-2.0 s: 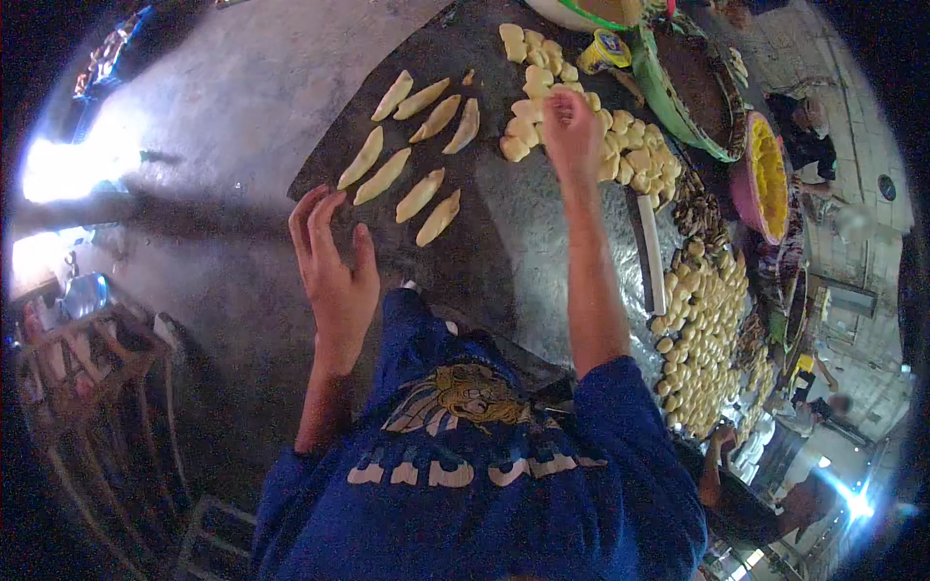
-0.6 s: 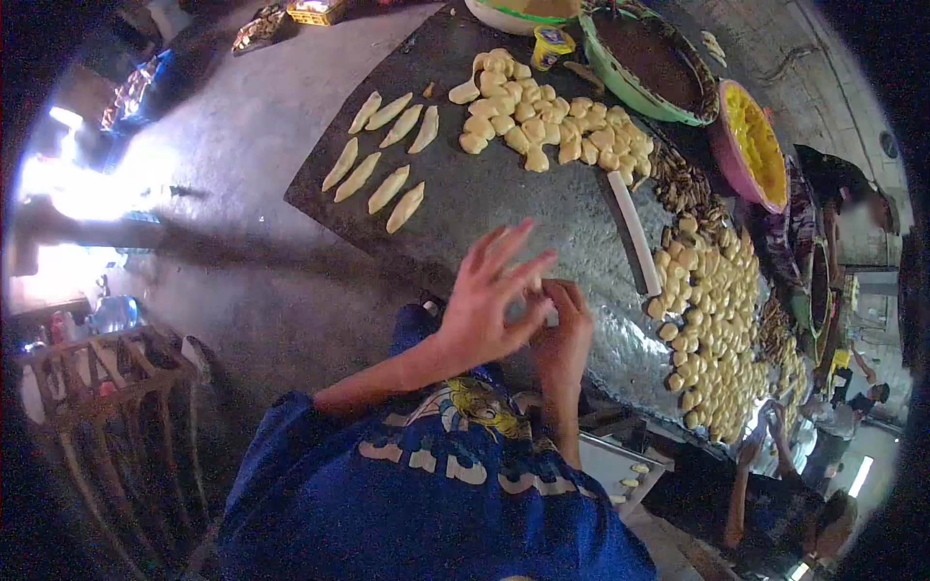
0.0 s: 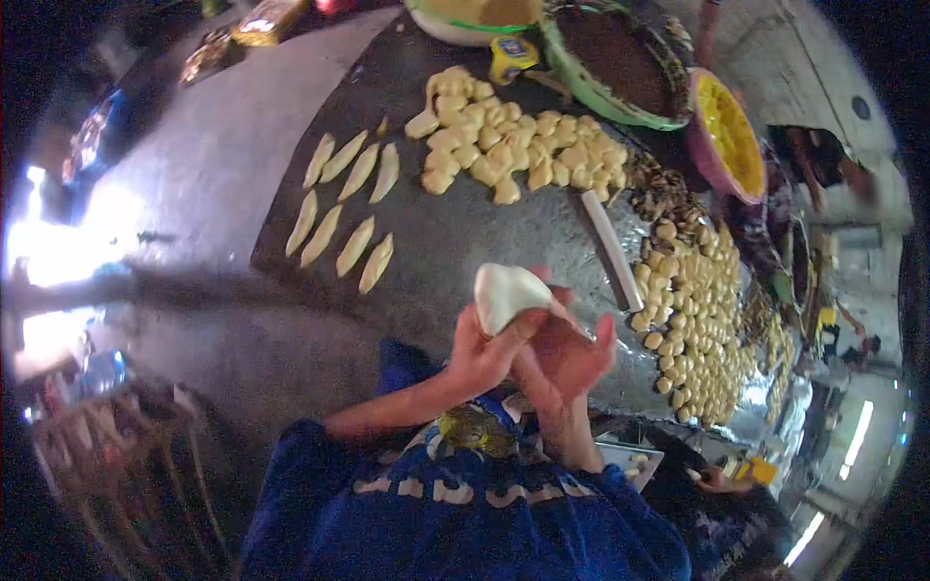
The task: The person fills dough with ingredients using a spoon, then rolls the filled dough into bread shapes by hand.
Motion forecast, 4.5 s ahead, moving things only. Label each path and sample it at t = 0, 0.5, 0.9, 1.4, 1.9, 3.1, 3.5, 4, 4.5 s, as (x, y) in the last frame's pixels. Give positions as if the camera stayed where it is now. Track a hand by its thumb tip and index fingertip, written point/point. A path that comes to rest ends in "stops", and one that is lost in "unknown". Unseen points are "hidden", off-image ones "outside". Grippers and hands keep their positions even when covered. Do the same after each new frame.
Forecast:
pale dough piece: (509, 295) (574, 121) (596, 56) (473, 290) (484, 315) (464, 305) (475, 315) (514, 354) (541, 394)
dark brown filling strip: hidden hidden hidden hidden hidden (571, 248) (569, 272) (520, 354) hidden
left hand: (544, 322)/(536, 270) (408, 243)/(418, 216) (402, 228)/(415, 210) (460, 284)/(482, 276) (474, 287)/(486, 292) (438, 294)/(467, 284) (448, 305)/(479, 291) (503, 335)/(526, 330) (540, 396)/(554, 380)
right hand: (613, 314)/(558, 282) (567, 30)/(592, 54) (591, 31)/(595, 54) (488, 266)/(467, 280) (514, 323)/(497, 322) (587, 238)/(585, 224) (564, 281)/(571, 269) (533, 385)/(534, 371) (554, 390)/(563, 373)

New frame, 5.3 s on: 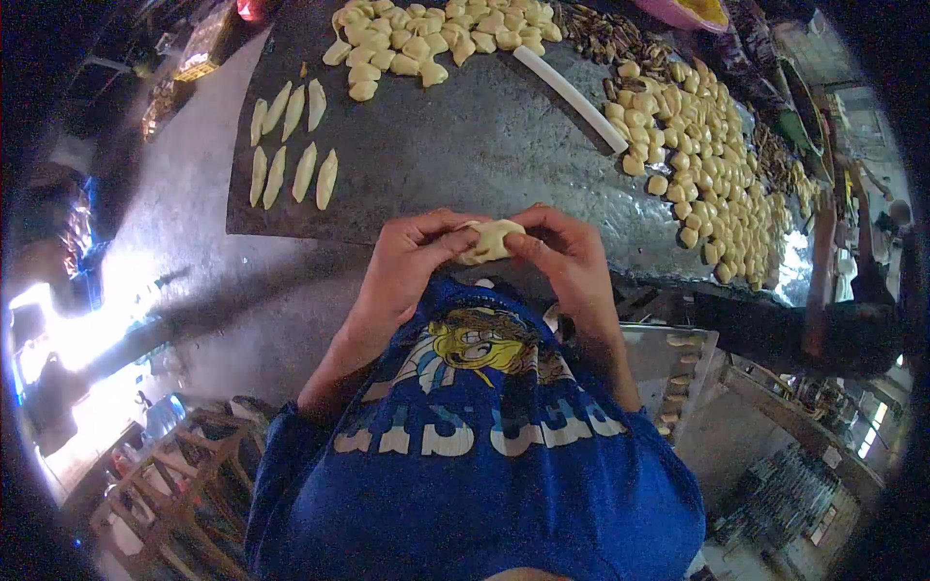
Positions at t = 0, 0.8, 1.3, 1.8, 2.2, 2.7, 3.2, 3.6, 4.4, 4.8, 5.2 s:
pale dough piece: (490, 240) (488, 198) (471, 215) (452, 201) (452, 195) (509, 237) (511, 226) (490, 216) (502, 220) (490, 201) (493, 201)
left hand: (472, 235)/(486, 227) (444, 226)/(471, 203) (466, 224)/(467, 194) (444, 201)/(449, 188) (428, 186)/(444, 171) (488, 237)/(491, 218) (494, 223)/(496, 206) (497, 217)/(498, 207) (485, 219)/(490, 209) (459, 206)/(462, 191) (472, 236)/(467, 193)
right hand: (512, 233)/(505, 229) (484, 232)/(497, 214) (496, 220)/(497, 216) (470, 195)/(469, 192) (473, 187)/(470, 185) (545, 233)/(539, 225) (547, 219)/(544, 213) (512, 215)/(513, 209) (527, 219)/(520, 208) (521, 207)/(526, 195) (531, 226)/(530, 196)

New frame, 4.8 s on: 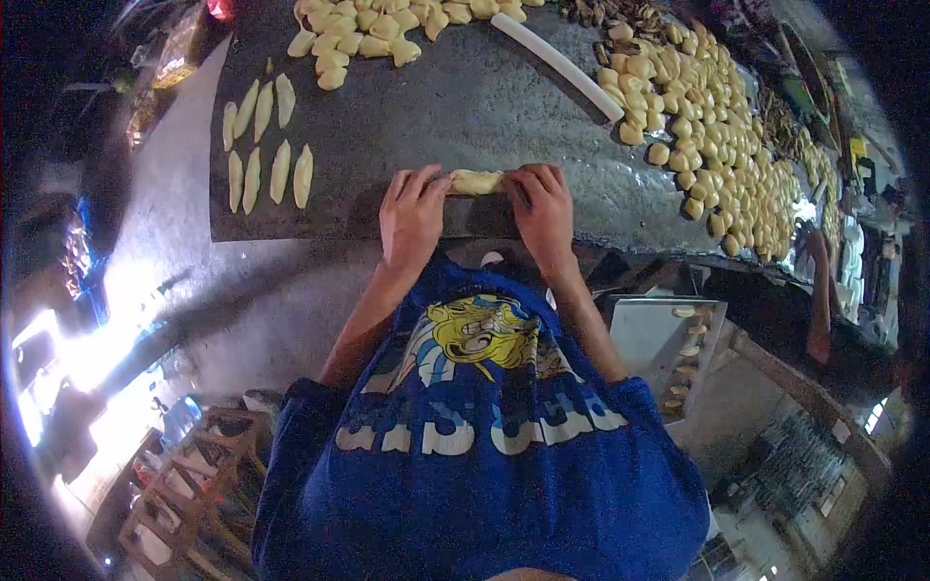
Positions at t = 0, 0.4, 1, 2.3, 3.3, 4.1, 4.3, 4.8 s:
white rolling pin: (559, 65) (559, 65) (500, 121) (481, 138) (467, 189) (467, 131) (466, 123) (470, 179)
left hand: (443, 191)/(444, 175) (459, 222)/(449, 177) (432, 222)/(417, 179) (443, 97)/(423, 53) (426, 213)/(423, 182) (433, 99)/(410, 59) (433, 79)/(411, 39) (432, 181)/(415, 140)
right hand: (509, 187)/(515, 174) (521, 207)/(518, 176) (546, 151)/(535, 121) (525, 156)/(513, 123) (538, 212)/(518, 184) (500, 109)/(523, 71) (504, 127)/(498, 92) (527, 215)/(518, 172)

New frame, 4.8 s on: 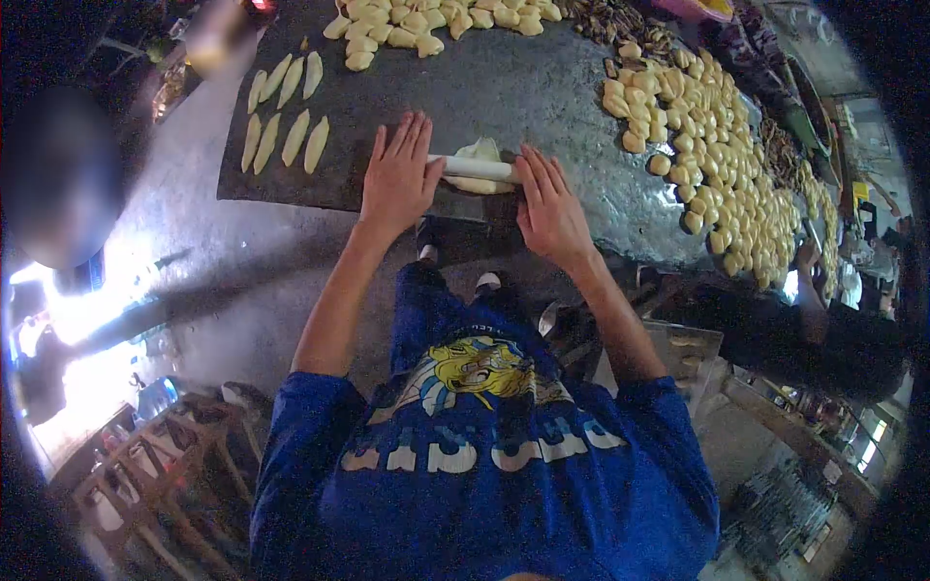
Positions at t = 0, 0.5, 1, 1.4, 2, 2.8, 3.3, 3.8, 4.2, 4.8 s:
pale dough piece: (480, 167) (480, 167) (480, 172) (478, 167) (484, 119) (389, 90) (339, 139) stops
pale dough piece: (359, 61) (359, 61) (359, 61) (359, 61) (359, 61) (359, 61) (357, 61) (417, 116) (478, 192) (422, 93)
white rolling pin: (475, 168) (463, 180) (554, 125) (596, 88) stops
left hand: (438, 159)/(428, 119) (420, 194)/(423, 161) (448, 195)/(450, 172) (448, 178)/(443, 158) (436, 63)/(419, 39) (281, 196)/(260, 177) (221, 172)/(201, 156) (361, 159)/(361, 142) (470, 182)/(465, 136) (431, 72)/(433, 55)
right hand: (527, 202)/(522, 157) (525, 201)/(507, 171) (573, 174)/(576, 149) (512, 188)/(515, 166) (542, 89)/(562, 86) (380, 84)/(384, 84) (346, 73)/(349, 51) (412, 121)/(414, 105) (486, 209)/(485, 174) (504, 51)/(440, 53)

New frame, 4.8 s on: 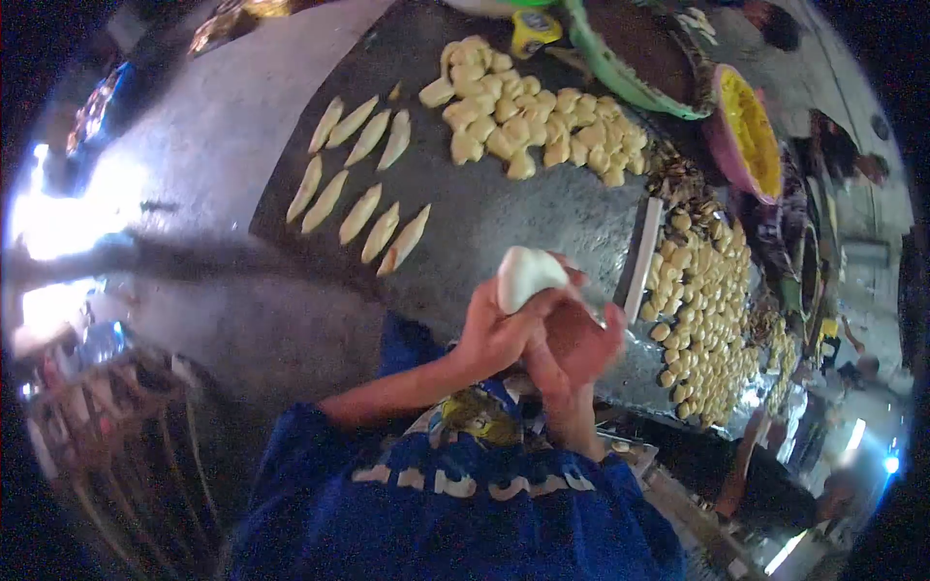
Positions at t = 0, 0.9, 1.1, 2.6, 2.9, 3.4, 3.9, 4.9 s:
pale dough piece: (527, 276) (627, 46) (628, 63) (495, 260) (525, 290) (564, 360) (553, 348) (537, 313)
dark brown filling strip: hidden hidden hidden (633, 207) (537, 290) hidden hidden hidden
left hand: (559, 297)/(564, 270) (425, 205)/(436, 182) (451, 199)/(466, 177) (480, 238)/(502, 241) (509, 269)/(531, 269) (568, 358)/(580, 344) (556, 342)/(557, 343) (517, 303)/(516, 296)
right hand: (620, 298)/(570, 268) (623, 12)/(618, 28) (647, 31)/(625, 43) (637, 224)/(638, 216) (553, 316)/(551, 302) (578, 379)/(592, 364) (572, 366)/(577, 351) (562, 327)/(565, 321)

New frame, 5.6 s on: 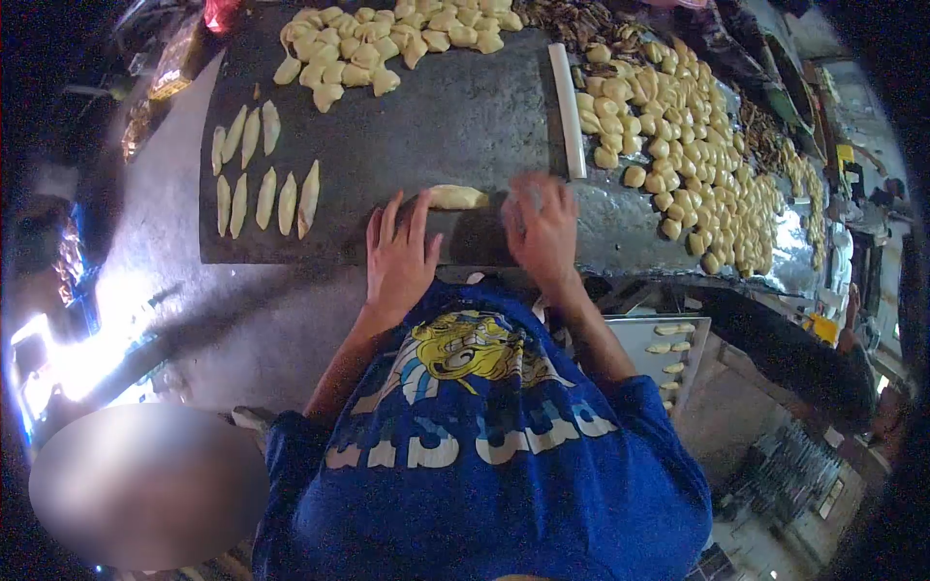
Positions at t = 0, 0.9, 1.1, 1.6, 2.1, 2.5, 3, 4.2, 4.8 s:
white rolling pin: (568, 110) (434, 195) (439, 188) (449, 149) (450, 167) (443, 214) (445, 181) (451, 220) (450, 210)
left hand: (437, 238)/(425, 194) (412, 217)/(401, 172) (417, 195)/(401, 151) (428, 105)/(408, 60) (412, 137)/(388, 96) (408, 219)/(399, 188) (411, 174)/(393, 137) (409, 226)/(405, 195) (408, 218)/(406, 185)
right hand: (512, 206)/(522, 173) (496, 211)/(469, 180) (481, 194)/(478, 156) (474, 115)/(501, 78) (503, 181)/(490, 156) (500, 229)/(492, 195) (480, 178)/(490, 142) (508, 239)/(502, 198) (509, 211)/(495, 180)

